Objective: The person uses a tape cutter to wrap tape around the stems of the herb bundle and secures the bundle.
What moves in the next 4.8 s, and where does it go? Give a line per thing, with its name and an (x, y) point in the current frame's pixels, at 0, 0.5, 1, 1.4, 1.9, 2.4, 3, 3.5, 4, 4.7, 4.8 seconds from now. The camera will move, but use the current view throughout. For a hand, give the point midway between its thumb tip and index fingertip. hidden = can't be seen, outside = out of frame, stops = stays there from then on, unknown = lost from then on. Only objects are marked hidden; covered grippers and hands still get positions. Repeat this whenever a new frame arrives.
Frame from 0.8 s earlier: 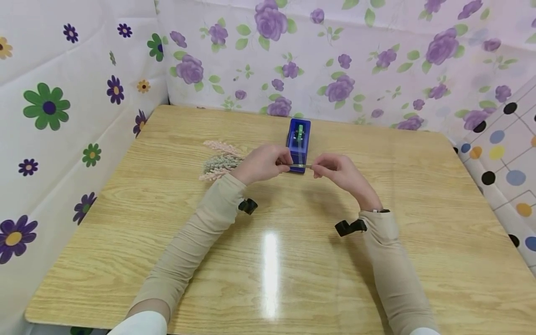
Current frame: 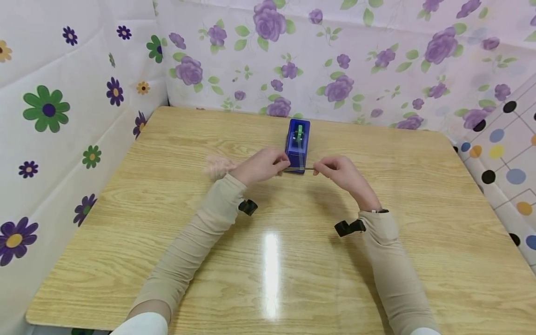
blue tape dispenser: (297, 145) (297, 145) (297, 145) (296, 146) (296, 150) (296, 152) (296, 152) (296, 152) (296, 155) stops
left hand: (284, 167) (277, 169) (273, 169) (277, 168) (276, 168) (280, 170) (282, 168) (281, 169) stops

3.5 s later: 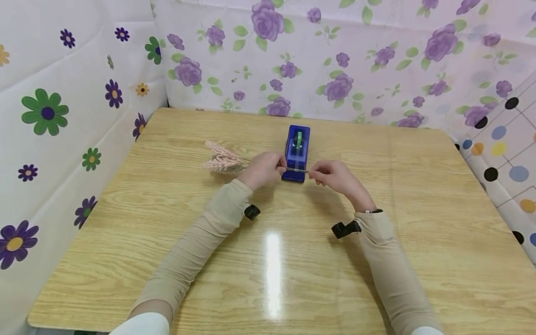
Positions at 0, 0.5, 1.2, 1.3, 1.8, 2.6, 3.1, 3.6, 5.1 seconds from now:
pink and green herb bundle: (238, 163) (237, 166) (236, 171) (236, 170) (236, 173) (233, 174) (231, 171) (234, 167) (234, 166)

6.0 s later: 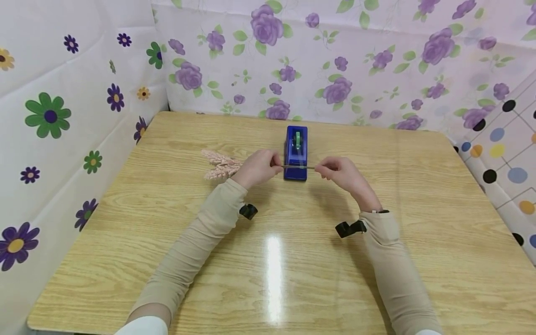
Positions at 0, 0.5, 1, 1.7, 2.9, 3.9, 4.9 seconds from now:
right hand: (312, 168) (314, 167) (314, 169) (312, 170) (309, 172) (303, 171) (295, 169)

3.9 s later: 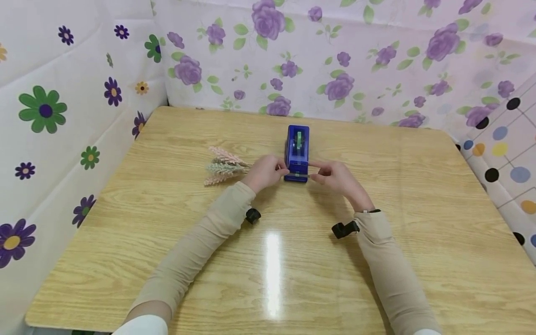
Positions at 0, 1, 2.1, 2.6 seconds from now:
pink and green herb bundle: (239, 167) (233, 164) (231, 154) (240, 175)
left hand: (284, 173) (281, 167) (272, 168) (277, 185)
right hand: (304, 168) (296, 167) (302, 179) (315, 194)

